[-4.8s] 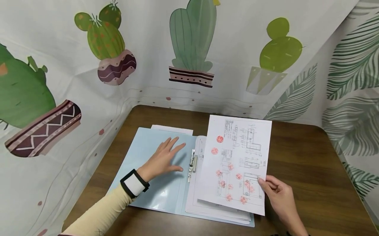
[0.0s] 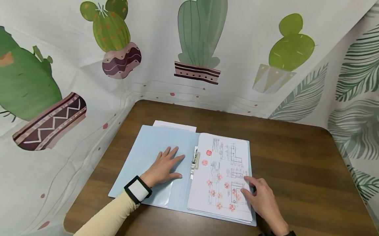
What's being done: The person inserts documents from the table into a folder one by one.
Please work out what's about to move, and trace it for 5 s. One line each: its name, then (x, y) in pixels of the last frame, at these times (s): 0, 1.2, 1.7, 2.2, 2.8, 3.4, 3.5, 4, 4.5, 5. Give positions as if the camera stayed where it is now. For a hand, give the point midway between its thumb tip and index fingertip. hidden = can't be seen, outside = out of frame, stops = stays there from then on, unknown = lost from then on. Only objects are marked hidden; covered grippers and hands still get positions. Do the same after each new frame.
right hand: (241, 184) (248, 138) (222, 128) (202, 128) (192, 128) (188, 129) stops

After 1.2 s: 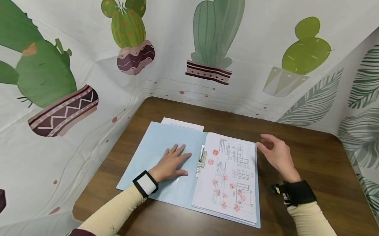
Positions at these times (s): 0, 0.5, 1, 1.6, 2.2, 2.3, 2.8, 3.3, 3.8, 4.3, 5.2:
right hand: (256, 140) (230, 129) (210, 128) (199, 127) (195, 127) (195, 128) (193, 127) (193, 128) (193, 128) (194, 127) (200, 109)

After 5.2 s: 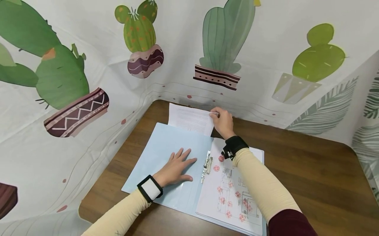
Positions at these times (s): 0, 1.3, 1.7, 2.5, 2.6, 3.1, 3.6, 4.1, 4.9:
printed text sheet: (190, 121) (227, 94) (253, 107) (269, 154) (271, 157) (268, 172) (244, 178) (234, 181) (233, 180)
right hand: (208, 113) (259, 76) (287, 79) (293, 118) (293, 122) (283, 136) (261, 145) (252, 149) (252, 150)

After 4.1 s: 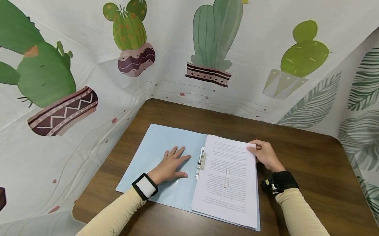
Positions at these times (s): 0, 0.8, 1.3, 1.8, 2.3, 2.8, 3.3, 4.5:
right hand: (245, 146) (245, 146) (244, 145) (245, 145) (238, 166) (234, 177) stops

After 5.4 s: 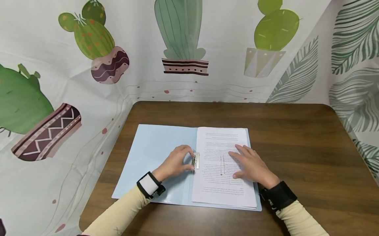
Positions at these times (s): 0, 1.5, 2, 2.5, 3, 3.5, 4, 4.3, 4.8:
light blue clip folder: (188, 171) (188, 171) (188, 171) (188, 171) (186, 166) (183, 167) (206, 167) (218, 166) (221, 166)
left hand: (191, 163) (193, 160) (176, 150) (136, 143) (131, 137) (145, 124) (204, 136) (220, 147) (228, 159)

